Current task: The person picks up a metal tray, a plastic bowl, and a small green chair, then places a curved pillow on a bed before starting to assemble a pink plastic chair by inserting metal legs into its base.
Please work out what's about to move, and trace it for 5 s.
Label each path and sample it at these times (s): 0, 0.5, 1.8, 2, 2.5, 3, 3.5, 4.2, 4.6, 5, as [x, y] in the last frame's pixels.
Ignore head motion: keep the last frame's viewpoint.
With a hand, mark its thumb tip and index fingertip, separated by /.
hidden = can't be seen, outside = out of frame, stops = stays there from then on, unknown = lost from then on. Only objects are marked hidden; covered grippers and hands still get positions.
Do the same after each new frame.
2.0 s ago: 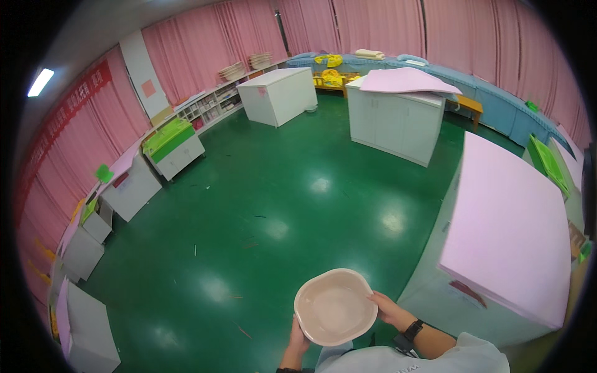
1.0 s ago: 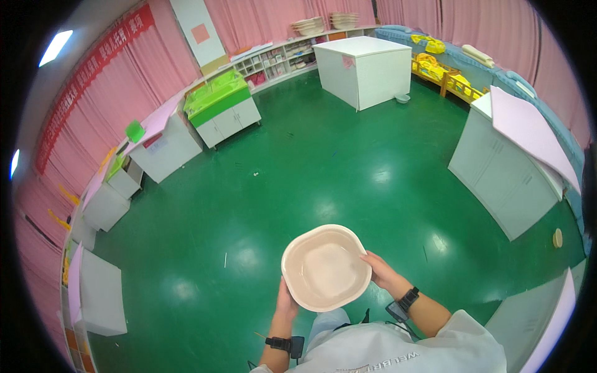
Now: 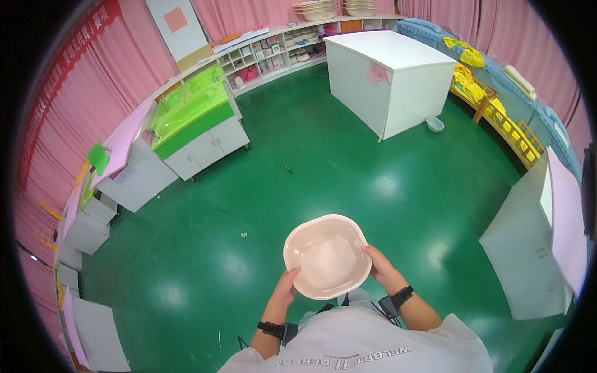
beige plastic bowl: [327, 256] [289, 147] [278, 52] [278, 43] [279, 35] [277, 30] [278, 30] [277, 27] [277, 27] hidden
left hand: [300, 269]/[305, 266] [269, 167]/[274, 168] [269, 61]/[272, 64] [271, 51]/[273, 54] [273, 43]/[274, 45] [271, 35]/[272, 37] [273, 36]/[273, 38] [264, 37]/[265, 39] [259, 42]/[259, 43] [266, 49]/[266, 50]
right hand: [365, 251]/[358, 249] [314, 144]/[312, 148] [291, 52]/[290, 55] [291, 44]/[290, 46] [289, 36]/[288, 38] [285, 29]/[284, 32] [286, 30]/[286, 32] [289, 30]/[289, 30] [267, 28]/[269, 29] [252, 42]/[254, 42]

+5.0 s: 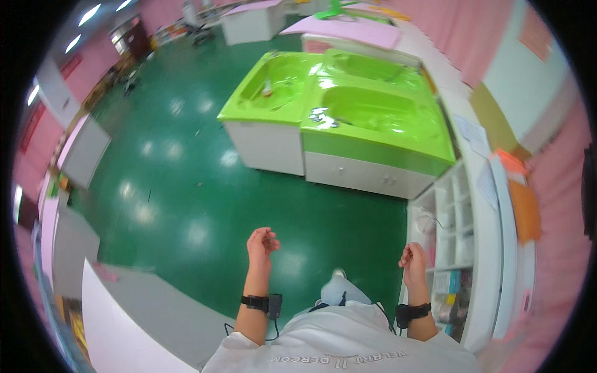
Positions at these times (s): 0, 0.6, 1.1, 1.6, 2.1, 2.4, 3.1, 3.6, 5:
small green plastic chair: [334, 10] [334, 10] [334, 10] [334, 10] [334, 10] [334, 10] [334, 10] [333, 11] [278, 7]
left hand: [262, 230]/[268, 230] [151, 198]/[154, 198] [145, 140]/[147, 141] [170, 93]/[172, 94] [198, 69]/[200, 70] [230, 43]/[232, 44] [271, 22]/[272, 23] [316, 17]/[316, 20] [271, 13]/[271, 14]
right hand: [412, 244]/[408, 250] [252, 123]/[251, 128] [218, 109]/[216, 113] [238, 76]/[236, 77] [254, 48]/[253, 49] [272, 37]/[273, 39] [311, 21]/[312, 24] [333, 24]/[335, 28] [286, 12]/[286, 13]

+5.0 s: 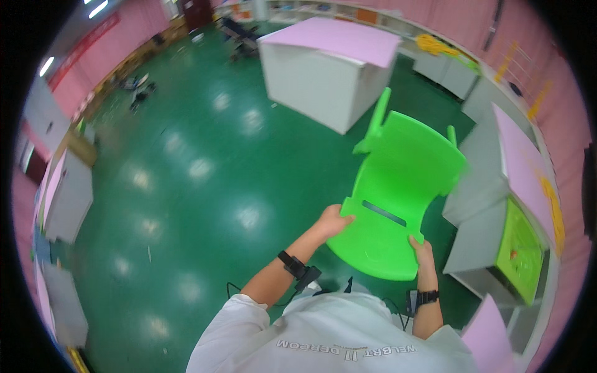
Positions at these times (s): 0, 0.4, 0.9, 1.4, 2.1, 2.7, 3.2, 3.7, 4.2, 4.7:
small green plastic chair: [396, 191] [252, 159] [181, 142] [154, 130] [131, 115] [115, 110] [102, 107] [97, 107] [94, 106] [88, 107]
left hand: [352, 220]/[350, 217] [242, 196]/[244, 197] [187, 185]/[190, 189] [161, 165]/[166, 168] [137, 143]/[140, 144] [118, 132]/[121, 133] [105, 128]/[107, 128] [96, 121]/[97, 122] [93, 117]/[94, 117] [88, 118]/[89, 119]
right hand: [410, 238]/[408, 236] [293, 175]/[291, 174] [216, 146]/[213, 148] [179, 129]/[178, 133] [149, 113]/[149, 118] [128, 107]/[128, 109] [112, 106]/[112, 108] [108, 108]/[108, 109] [103, 107]/[104, 108] [97, 109]/[97, 110]

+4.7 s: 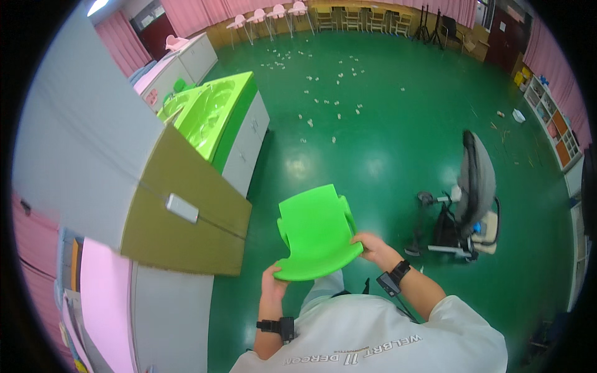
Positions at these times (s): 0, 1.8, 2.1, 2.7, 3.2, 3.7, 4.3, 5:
small green plastic chair: [316, 233] [259, 44] [240, 47] [218, 53] [208, 55] [199, 59] [192, 65] [196, 69]
left hand: [281, 269]/[285, 261] [248, 50]/[250, 52] [234, 49]/[234, 50] [212, 58]/[213, 60] [209, 57]/[209, 61] [201, 57]/[203, 62] [198, 60]/[200, 62] [194, 76]/[195, 75]
right hand: [353, 241]/[350, 239] [275, 42]/[276, 45] [256, 44]/[254, 47] [227, 48]/[226, 50] [214, 51]/[215, 52] [201, 55]/[203, 55] [197, 60]/[197, 61] [193, 70]/[193, 70]

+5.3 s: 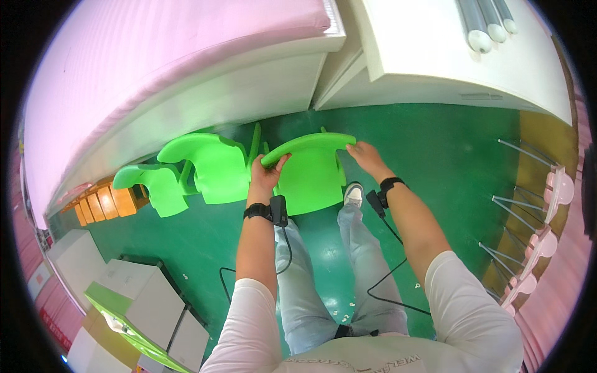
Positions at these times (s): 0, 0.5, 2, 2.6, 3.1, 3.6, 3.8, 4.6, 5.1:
small green plastic chair: [309, 172] [291, 160] [270, 167] [270, 167] hidden hidden hidden hidden hidden
left hand: [265, 155]/[281, 152] [241, 143]/[254, 141] [169, 285]/[172, 271] [138, 336]/[136, 333] [109, 321]/[108, 317] [88, 305]/[87, 303] [77, 299]/[77, 297] [52, 272]/[51, 271] [42, 256]/[41, 255]
right hand: [344, 146]/[351, 145] [321, 132]/[324, 125] [345, 143]/[334, 137] [103, 254]/[104, 248] [69, 248]/[70, 249] [56, 256]/[58, 257] [50, 251]/[52, 250] [39, 238]/[40, 238] [35, 223]/[35, 223]

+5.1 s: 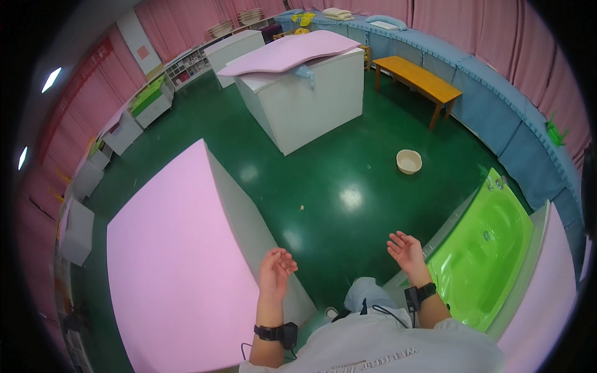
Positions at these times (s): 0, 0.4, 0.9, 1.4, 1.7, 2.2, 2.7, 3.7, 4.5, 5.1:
pink foam mat: [289, 53] [289, 53] [289, 53] [292, 54] [292, 38] [269, 32] [276, 33] [267, 86] stops
blue polka-dot curved pillow: [304, 74] [304, 74] [304, 74] [304, 74] [304, 74] [287, 52] [300, 49] [407, 72] [436, 51] [436, 17]
left hand: [277, 255]/[282, 252] [283, 185]/[287, 185] [297, 97]/[302, 98] [309, 60]/[313, 62] [286, 36]/[289, 38] [250, 13]/[253, 12] [246, 20]/[249, 20] [294, 74]/[297, 75] [410, 59]/[409, 61] [416, 24]/[412, 22]
right hand: [403, 237]/[399, 234] [395, 160]/[390, 159] [347, 89]/[344, 91] [331, 77]/[330, 79] [318, 68]/[317, 71] [291, 56]/[295, 63] [308, 57]/[310, 60] [420, 75]/[424, 79] [445, 59]/[451, 63] [450, 31]/[450, 34]

